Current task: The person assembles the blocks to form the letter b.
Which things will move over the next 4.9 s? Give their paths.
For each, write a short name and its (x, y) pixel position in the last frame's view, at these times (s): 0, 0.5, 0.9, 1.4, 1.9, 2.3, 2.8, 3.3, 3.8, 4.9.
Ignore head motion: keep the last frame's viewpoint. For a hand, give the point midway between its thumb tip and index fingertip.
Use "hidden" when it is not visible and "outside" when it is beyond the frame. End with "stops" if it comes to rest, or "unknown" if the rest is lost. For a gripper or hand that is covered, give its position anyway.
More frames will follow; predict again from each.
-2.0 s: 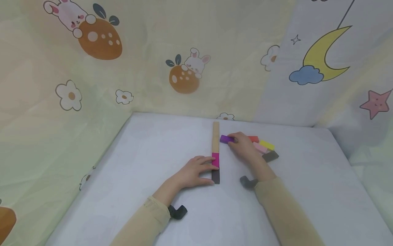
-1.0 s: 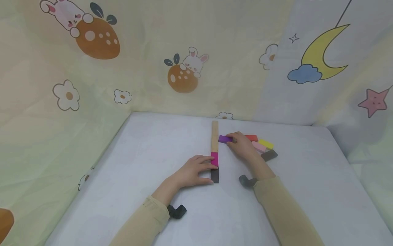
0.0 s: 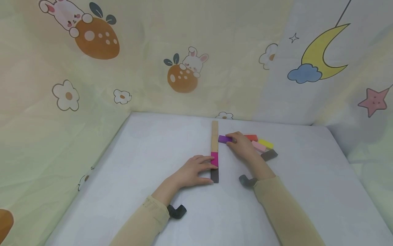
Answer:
red block: (252, 138) (252, 138) (245, 138) (244, 140) (245, 141) (243, 141) (240, 143) stops
right hand: (228, 140) (237, 136) (248, 138) (246, 139) (247, 140) (245, 142) (242, 144) (241, 144) (240, 144) (244, 142)

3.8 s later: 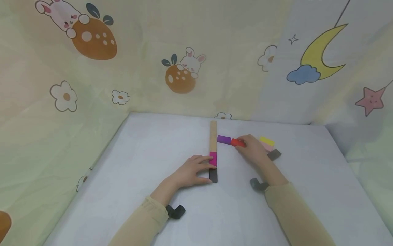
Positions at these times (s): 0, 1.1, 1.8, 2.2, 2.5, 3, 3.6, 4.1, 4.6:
dark gray block: (274, 154) (274, 154) (274, 153) (275, 157) (274, 156) (274, 158) (274, 159) (261, 159) (250, 155)
right hand: (239, 144) (242, 142) (272, 150) (275, 153) (276, 154) (277, 158) (276, 160) (262, 159) (252, 158)

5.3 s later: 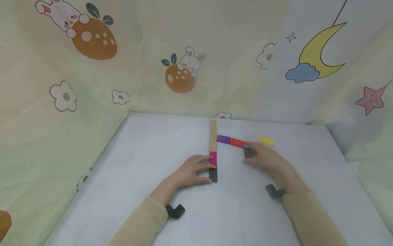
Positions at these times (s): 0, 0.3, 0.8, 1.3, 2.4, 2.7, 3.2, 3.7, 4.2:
right hand: (245, 153) (243, 150) (245, 147) (244, 146) (245, 143) (246, 150) (247, 157) stops

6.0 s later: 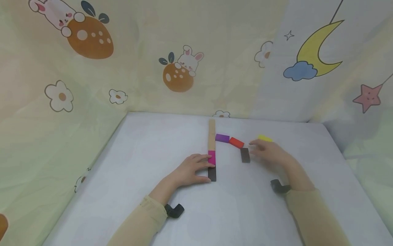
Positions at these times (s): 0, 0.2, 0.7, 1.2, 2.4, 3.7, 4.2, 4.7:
light pink block: (255, 143) (259, 143) (262, 144) (262, 144) (262, 157) (250, 172) (248, 173) (246, 172)
right hand: (252, 149) (262, 145) (270, 145) (268, 146) (268, 158) (253, 172) stops

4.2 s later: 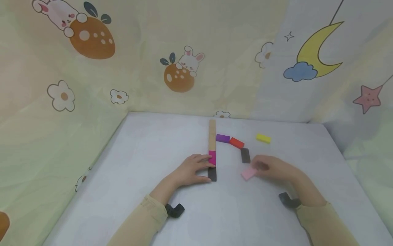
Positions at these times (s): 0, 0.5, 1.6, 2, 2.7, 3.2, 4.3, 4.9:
light pink block: (249, 173) (246, 172) (243, 171) stops
right hand: (254, 172) (252, 171) (249, 170) (248, 169) (245, 166) stops

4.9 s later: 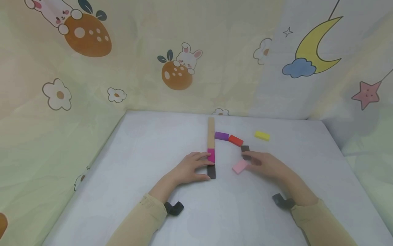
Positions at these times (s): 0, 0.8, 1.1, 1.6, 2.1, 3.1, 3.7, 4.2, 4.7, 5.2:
yellow block: (262, 135) (262, 135) (262, 135) (262, 135) (263, 135) (261, 135) (262, 151) (263, 154) (261, 152) (231, 168)
right hand: (245, 163) (245, 165) (245, 165) (262, 147) (271, 135) (269, 137) (269, 151) (269, 154) (267, 153) (237, 169)

